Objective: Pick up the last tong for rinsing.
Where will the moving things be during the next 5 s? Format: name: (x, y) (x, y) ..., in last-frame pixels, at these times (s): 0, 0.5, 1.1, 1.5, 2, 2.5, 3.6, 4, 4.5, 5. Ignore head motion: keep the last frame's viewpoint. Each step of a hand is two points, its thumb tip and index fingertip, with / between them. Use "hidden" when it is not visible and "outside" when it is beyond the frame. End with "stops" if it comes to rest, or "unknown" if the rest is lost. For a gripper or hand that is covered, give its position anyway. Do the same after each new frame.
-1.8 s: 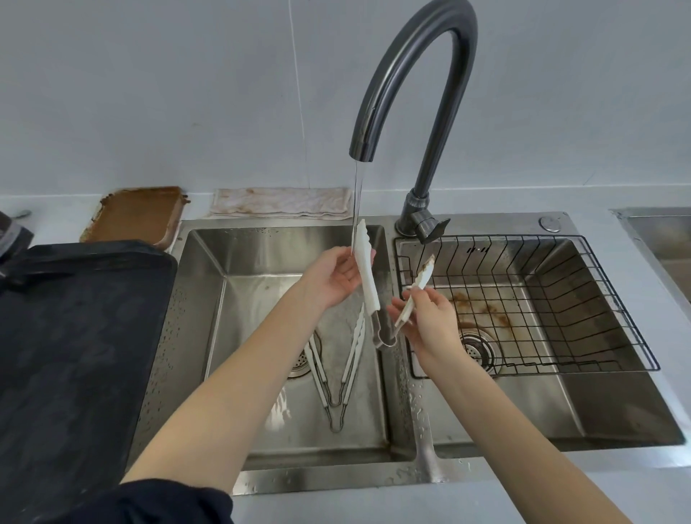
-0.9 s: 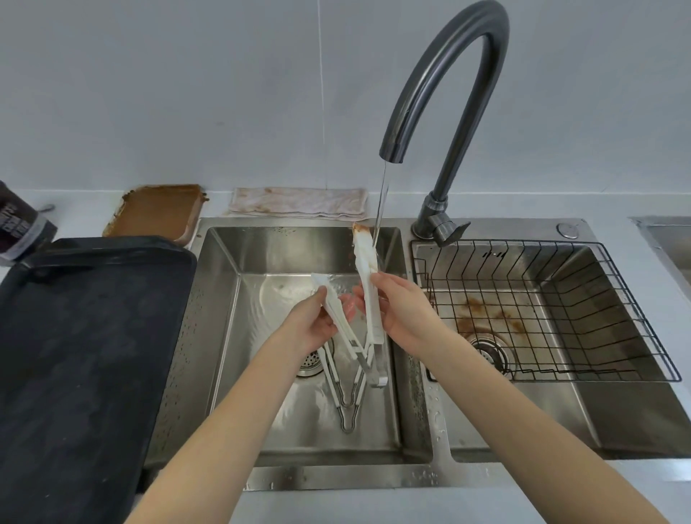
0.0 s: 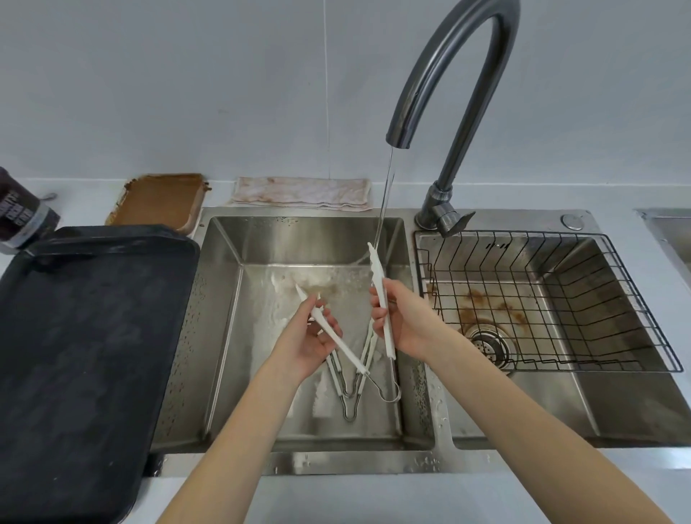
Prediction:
white tongs: (363, 324) (354, 312) (352, 303) (348, 300) (346, 303) (361, 312) (365, 322) (347, 350) (351, 374) (351, 377)
left hand: (323, 294)/(328, 305) (328, 261)/(335, 263) (334, 247)/(345, 250) (305, 262)/(316, 260) (316, 294)/(322, 287) (327, 298)/(331, 287) (339, 304)/(340, 296) (325, 330)/(328, 320) (325, 357)/(325, 345) (325, 359)/(324, 348)
right hand: (375, 283)/(370, 292) (373, 279)/(356, 286) (367, 285)/(346, 292) (369, 259)/(361, 266) (364, 243)/(352, 246) (380, 227)/(370, 252) (378, 257)/(378, 264) (364, 340)/(368, 343) (370, 360)/(378, 364) (372, 365)/(383, 366)

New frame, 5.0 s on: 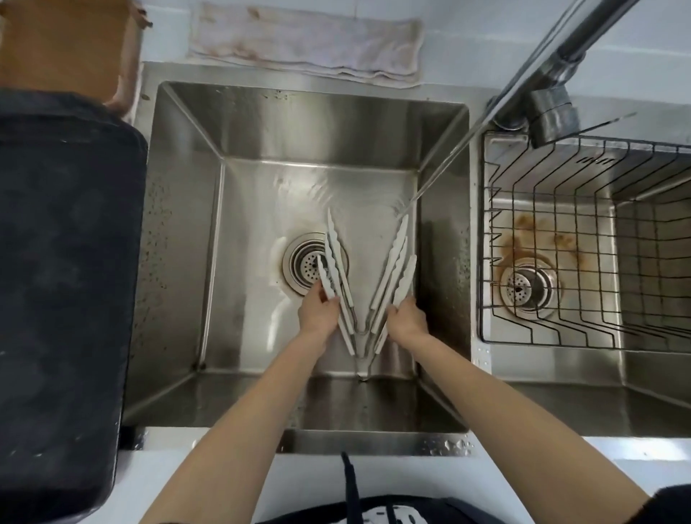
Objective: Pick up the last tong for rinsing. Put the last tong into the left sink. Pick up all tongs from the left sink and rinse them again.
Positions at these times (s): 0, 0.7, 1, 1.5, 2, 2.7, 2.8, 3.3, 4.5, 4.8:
white tongs: (365, 316) (359, 318) (358, 316) (366, 300) (415, 281) (458, 296) (456, 297) (452, 294) (412, 273) (411, 260)
stack of white tongs: (364, 276) (363, 277) (365, 277) (379, 258) (449, 226) (505, 237) (507, 238) (469, 249) (416, 228) (410, 215)
left hand: (335, 296)/(334, 280) (353, 290)/(318, 266) (354, 293)/(322, 269) (364, 266)/(346, 242) (442, 161)/(436, 165) (550, 49)/(517, 110) (515, 36)/(504, 137) (340, 111)/(392, 151) (362, 182)/(354, 201) (361, 180)/(354, 194)
right hand: (391, 304)/(402, 301) (371, 289)/(406, 278) (368, 295)/(405, 282) (386, 270)/(409, 265) (439, 237)/(441, 238) (454, 244)/(449, 235) (455, 248)/(456, 236) (471, 218)/(493, 224) (430, 142)/(430, 124) (419, 112)/(435, 84)

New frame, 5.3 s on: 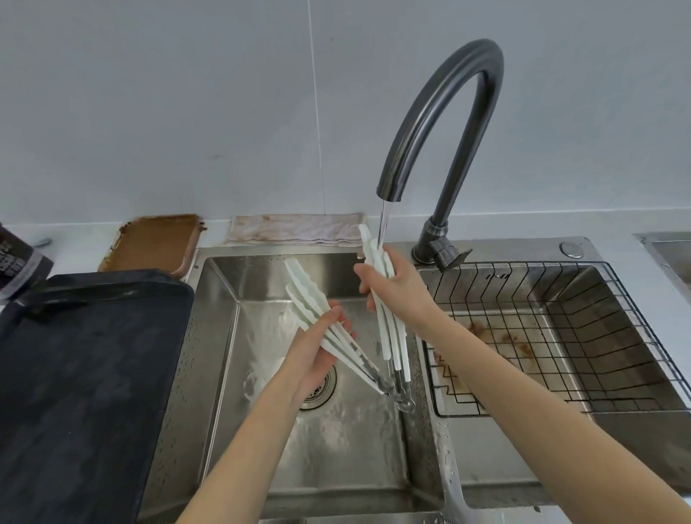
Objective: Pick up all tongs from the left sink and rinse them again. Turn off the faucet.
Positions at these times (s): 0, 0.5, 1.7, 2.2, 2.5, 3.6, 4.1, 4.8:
white tongs: (370, 340) (391, 345) (368, 334) (362, 319) (375, 321) (361, 335) (354, 342) (337, 397)
stack of white tongs: (362, 313) (391, 318) (363, 304) (354, 290) (366, 297) (354, 307) (346, 310) (336, 366)
left hand: (344, 310)/(341, 309) (371, 295)/(372, 280) (341, 285)/(347, 289) (330, 275)/(332, 288) (338, 277)/(343, 292) (330, 283)/(329, 297) (326, 289)/(325, 300) (318, 356)/(320, 349)
right hand: (356, 265)/(362, 264) (410, 290)/(415, 280) (369, 249)/(377, 253) (357, 227)/(363, 234) (386, 232)/(390, 237) (448, 240)/(446, 255) (407, 275)/(418, 278) (345, 361)/(345, 369)

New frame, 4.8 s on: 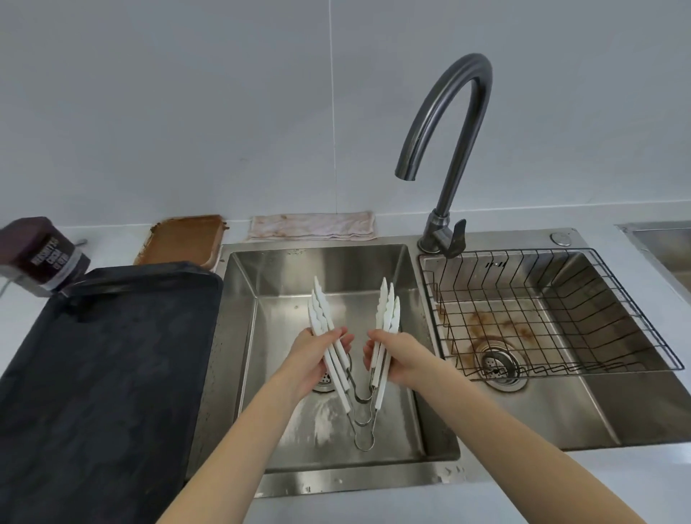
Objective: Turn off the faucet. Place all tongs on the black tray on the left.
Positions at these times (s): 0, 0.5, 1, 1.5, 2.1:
white tongs: (360, 362) (340, 359) (277, 339) (172, 353) (152, 365)
stack of white tongs: (357, 335) (341, 330) (278, 312) (176, 325) (155, 334)
left hand: (342, 326)/(343, 321) (323, 323)/(320, 318) (252, 307)/(254, 301) (155, 316)/(160, 315) (138, 333)/(134, 333)
right hand: (365, 332)/(366, 336) (350, 335)/(348, 339) (289, 312)/(290, 313) (189, 325)/(193, 325) (157, 332)/(177, 331)

